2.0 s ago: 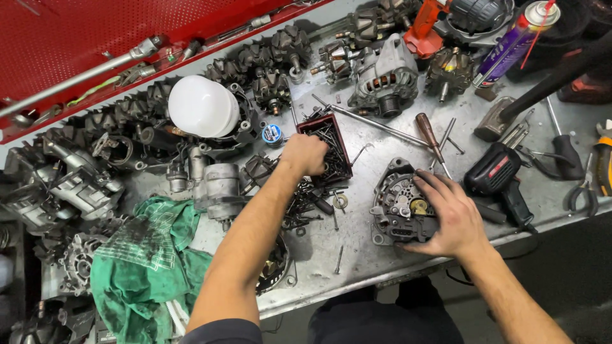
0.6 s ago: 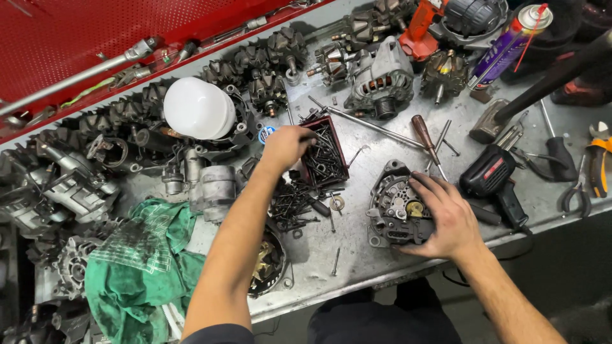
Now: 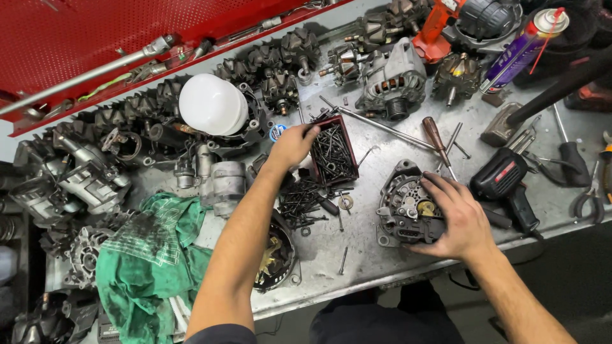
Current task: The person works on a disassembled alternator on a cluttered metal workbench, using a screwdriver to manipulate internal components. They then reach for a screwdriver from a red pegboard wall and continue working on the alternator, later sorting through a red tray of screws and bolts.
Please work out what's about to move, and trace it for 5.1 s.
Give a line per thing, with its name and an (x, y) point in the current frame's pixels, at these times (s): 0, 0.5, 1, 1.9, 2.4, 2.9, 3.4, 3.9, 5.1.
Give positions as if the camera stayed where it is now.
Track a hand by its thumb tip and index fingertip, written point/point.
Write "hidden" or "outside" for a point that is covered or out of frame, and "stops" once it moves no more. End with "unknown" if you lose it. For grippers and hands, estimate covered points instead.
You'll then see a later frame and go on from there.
left hand: (318, 129)/(314, 132) (328, 151)/(328, 153) (346, 175)/(337, 164) (326, 150)/(331, 148) (335, 167)/(331, 170) (333, 171)/(335, 172) (335, 168)/(337, 161) (337, 170)/(334, 166) (342, 172)/(340, 163)

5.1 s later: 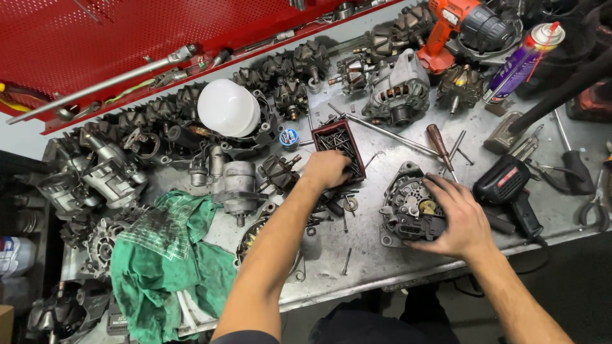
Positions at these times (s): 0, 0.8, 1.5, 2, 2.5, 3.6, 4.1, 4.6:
open alternator with exposed rectifier: (413, 207) (415, 207) (410, 199) (422, 197) (428, 194) (426, 192) stops
left hand: (347, 174)/(345, 167) (349, 162)/(345, 151) (419, 230)/(417, 213) (432, 234)/(433, 221) (443, 236)/(441, 182) (431, 231)/(432, 187) stops
right hand: (408, 246)/(422, 180) (405, 247)/(421, 178) (406, 246)/(418, 175) (447, 237)/(447, 232) (471, 231)/(462, 230) (458, 228)/(453, 228) (455, 221)/(456, 229) (459, 219)/(475, 225)

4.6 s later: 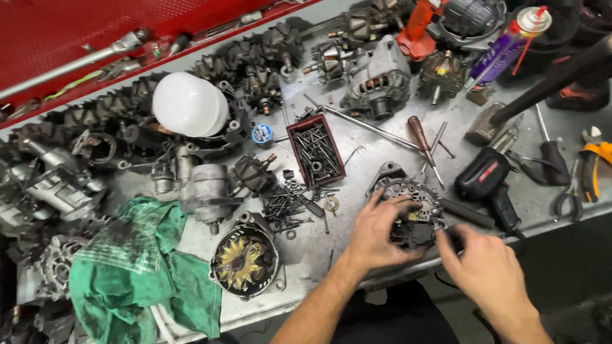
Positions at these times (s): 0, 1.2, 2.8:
open alternator with exposed rectifier: (405, 208) (408, 210) (418, 207)
left hand: (417, 249)/(417, 206) (418, 251)/(411, 216) (413, 225)/(422, 209)
right hand: (441, 237)/(456, 241) (442, 242)/(457, 239) (452, 123)/(462, 108)

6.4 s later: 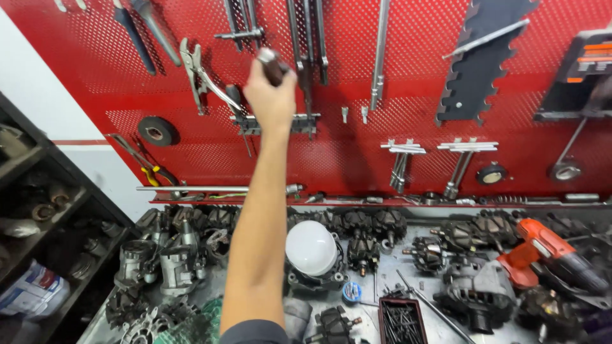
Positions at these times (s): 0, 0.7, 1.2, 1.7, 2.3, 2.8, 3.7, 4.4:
long screwdriver with dark red-brown handle: (274, 71) outside outside outside outside outside outside outside
left hand: (291, 76)/(276, 55) outside outside outside outside outside outside outside

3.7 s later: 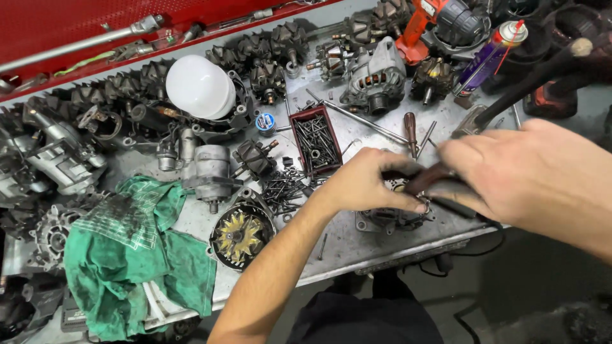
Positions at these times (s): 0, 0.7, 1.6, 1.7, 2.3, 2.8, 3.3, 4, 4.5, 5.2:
open alternator with exposed rectifier: (392, 206) (392, 206) (392, 206) (392, 206) (392, 206) (392, 206) (408, 186) (409, 185) (408, 181) (423, 179)
long screwdriver with dark red-brown handle: (425, 181) (420, 178) (419, 177) (419, 176) (401, 177) (403, 180) (504, 191) (503, 197) (494, 195) (460, 192)
left hand: (417, 208)/(417, 182) (402, 208)/(404, 187) (415, 211)/(420, 173) (407, 204)/(414, 170) (415, 201)/(411, 171) (416, 207)/(421, 174) (411, 218)/(411, 171) (419, 219)/(417, 190) (424, 219)/(416, 190) (449, 211)/(460, 196)
right hand: (442, 189)/(458, 155) (417, 190)/(474, 167) (418, 199)/(456, 170) (410, 192)/(450, 163) (410, 178)/(440, 155) (417, 193)/(443, 171) (549, 160)/(567, 141) (556, 156)/(546, 169) (532, 164)/(517, 160) (460, 200)/(500, 180)

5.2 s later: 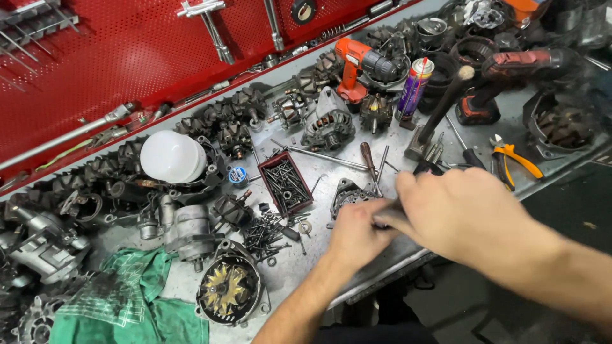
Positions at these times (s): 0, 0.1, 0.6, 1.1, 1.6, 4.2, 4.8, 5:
open alternator with exposed rectifier: (358, 205) (362, 209) (362, 233) (360, 216) (353, 208) (354, 220) stops
long screwdriver with dark red-brown handle: (392, 210) (386, 212) (385, 195) (414, 186) (423, 189) (454, 181) stops
left hand: (393, 228)/(397, 214) (390, 233)/(395, 217) (432, 194)/(428, 180) (439, 188)/(429, 167) (443, 194)/(435, 165) (299, 218)/(296, 188) (287, 207)/(292, 191) (290, 201)/(294, 192)
right hand: (389, 217)/(413, 194) (397, 223)/(400, 190) (395, 229)/(398, 223) (390, 232)/(398, 231) (393, 236)/(401, 232) (521, 271)/(515, 276) (510, 284)/(512, 285) (511, 293)/(515, 294)

